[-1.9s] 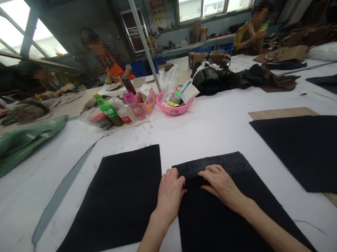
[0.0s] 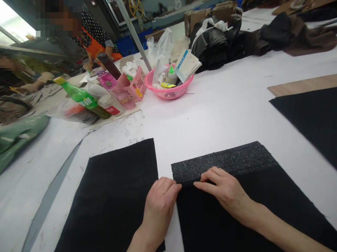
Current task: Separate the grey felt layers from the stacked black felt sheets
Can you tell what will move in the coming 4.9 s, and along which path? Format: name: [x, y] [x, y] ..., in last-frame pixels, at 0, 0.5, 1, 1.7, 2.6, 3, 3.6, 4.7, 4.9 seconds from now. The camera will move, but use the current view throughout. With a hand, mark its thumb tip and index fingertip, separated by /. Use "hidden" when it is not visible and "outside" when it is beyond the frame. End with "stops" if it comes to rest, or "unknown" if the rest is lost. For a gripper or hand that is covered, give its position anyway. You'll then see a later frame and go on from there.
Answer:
black felt sheet: [245, 224] [241, 218] [240, 215] [240, 217] [246, 226] [246, 226] [249, 223] [254, 224] [254, 223]
left hand: [178, 188]/[182, 191] [178, 192]/[184, 189] [177, 192]/[184, 187] [177, 194]/[182, 187] [182, 205]/[187, 188] [182, 205]/[187, 187] [182, 207]/[191, 186] [192, 200]/[202, 182] [193, 200]/[204, 182]
right hand: [205, 185]/[194, 185] [204, 186]/[195, 186] [203, 184]/[194, 185] [203, 184]/[193, 184] [201, 187]/[193, 185] [208, 183]/[199, 183] [214, 182]/[205, 182] [229, 177]/[220, 179] [228, 177]/[220, 179]

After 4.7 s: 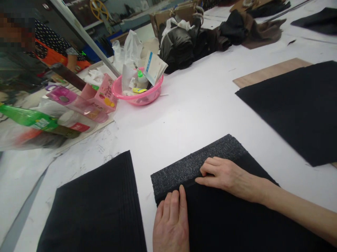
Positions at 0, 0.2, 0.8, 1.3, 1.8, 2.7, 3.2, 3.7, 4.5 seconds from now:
black felt sheet: [232, 224] [231, 222] [232, 222] [232, 218] [231, 219] [232, 211] [234, 211] [233, 208] [227, 201]
left hand: [173, 212]/[182, 190] [175, 212]/[184, 189] [182, 204]/[191, 185] [185, 200]/[197, 179] [193, 195]/[203, 176] [201, 191]/[212, 171] [211, 185]/[218, 168] [213, 184]/[222, 165] [222, 176]/[230, 159]
right hand: [205, 179]/[198, 183] [205, 179]/[198, 182] [205, 179]/[199, 181] [217, 171]/[210, 176] [216, 173]/[210, 175] [230, 164]/[222, 168] [232, 163]/[225, 167] [240, 160]/[232, 162] [249, 154]/[239, 155]

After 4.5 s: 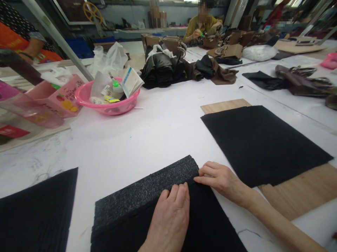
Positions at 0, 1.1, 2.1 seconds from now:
black felt sheet: [174, 235] [170, 227] [169, 229]
left hand: [176, 203]/[187, 184] [191, 196]/[196, 181] [200, 194]/[202, 178]
right hand: [201, 179]/[194, 180] [205, 180]/[199, 179] [212, 181]/[202, 177]

